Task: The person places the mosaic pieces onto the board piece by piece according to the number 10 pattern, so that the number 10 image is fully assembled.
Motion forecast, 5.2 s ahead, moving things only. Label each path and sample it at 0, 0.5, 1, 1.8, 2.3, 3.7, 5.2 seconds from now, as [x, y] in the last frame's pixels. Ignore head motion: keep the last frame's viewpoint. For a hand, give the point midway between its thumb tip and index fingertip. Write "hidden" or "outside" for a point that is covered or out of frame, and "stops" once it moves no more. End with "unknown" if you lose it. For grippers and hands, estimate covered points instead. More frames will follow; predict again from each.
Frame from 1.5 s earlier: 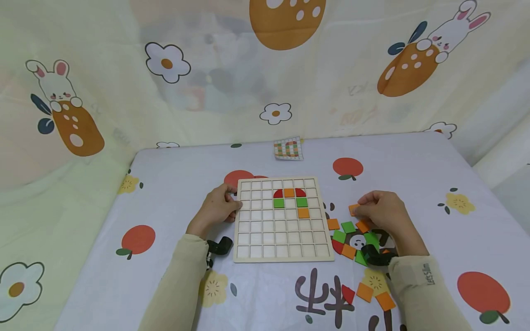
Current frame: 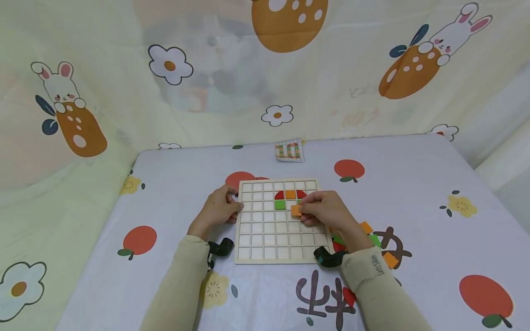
orange square tile: [296, 211] [287, 211] [282, 213] stops
green square tile: [350, 229] [350, 229] [350, 229] [350, 229] hidden [349, 229] [312, 223]
right hand: [306, 204] [297, 205] [292, 208] [292, 209] [315, 203] [355, 228] [322, 216]

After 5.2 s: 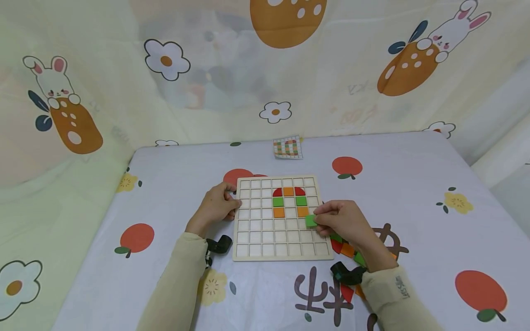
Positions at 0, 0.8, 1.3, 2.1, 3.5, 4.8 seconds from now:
green square tile: [336, 237] [336, 237] [336, 237] [336, 237] [334, 232] [286, 222]
right hand: [320, 214] [313, 215] [313, 216] [342, 224] [343, 229] [296, 215]

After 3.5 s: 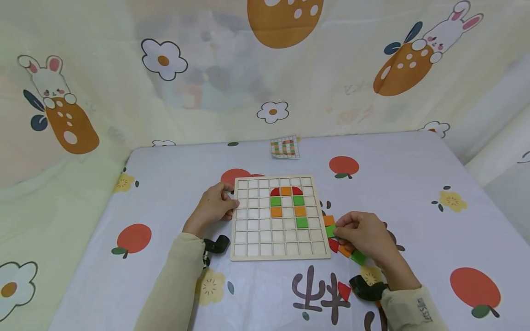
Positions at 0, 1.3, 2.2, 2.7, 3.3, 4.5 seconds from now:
green square tile: [331, 231] [284, 221] [277, 223] stops
right hand: [341, 227] [294, 214] [288, 217] [311, 210] [335, 217] [338, 220]

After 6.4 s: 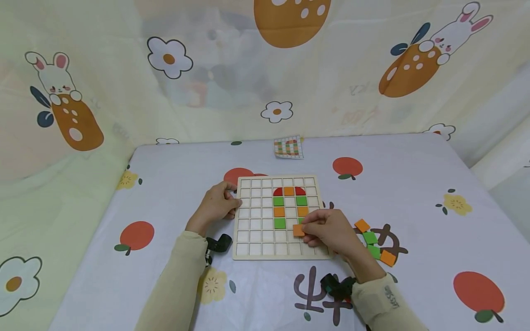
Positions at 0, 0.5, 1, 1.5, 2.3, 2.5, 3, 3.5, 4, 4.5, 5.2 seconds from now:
red quarter-circle tile: hidden hidden hidden hidden [336, 244] [336, 244] [339, 245] [318, 239] [295, 234] [284, 233] [281, 234]
right hand: [308, 223] [304, 226] [303, 227] [313, 222] [341, 244] [342, 244] [341, 244] [325, 235] [304, 230] [293, 227] [291, 228]

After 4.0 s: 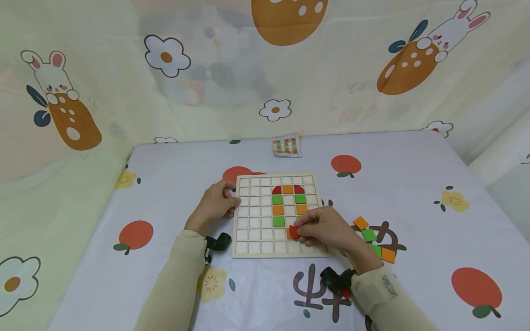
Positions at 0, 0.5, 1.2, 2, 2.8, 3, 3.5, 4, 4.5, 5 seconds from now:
red quarter-circle tile: [294, 233] [283, 231] stops
red quarter-circle tile: [346, 293] [346, 293] [346, 293] [346, 293] [346, 293] [344, 286] [339, 289] [326, 257] [310, 230] [305, 229]
right hand: [303, 228] [292, 225] [290, 226] [292, 225] [344, 271] [347, 281] [346, 287] [335, 253] [319, 225] [314, 223]

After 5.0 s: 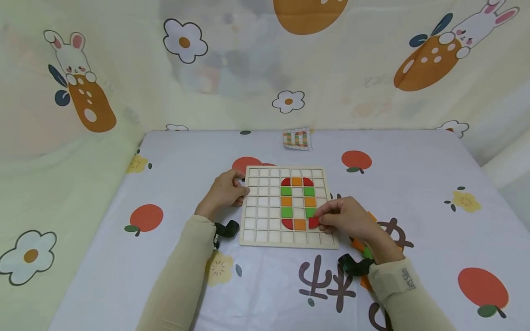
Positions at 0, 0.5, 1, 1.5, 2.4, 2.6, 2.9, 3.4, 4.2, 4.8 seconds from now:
orange square tile: [370, 219] [370, 219] [370, 219] [370, 219] [370, 219] [370, 219] [368, 219] [362, 216] [317, 184] [283, 177]
right hand: [323, 217] [322, 218] [321, 218] [322, 217] [366, 201] [374, 209] [373, 219] [369, 214] [327, 180] [293, 172]

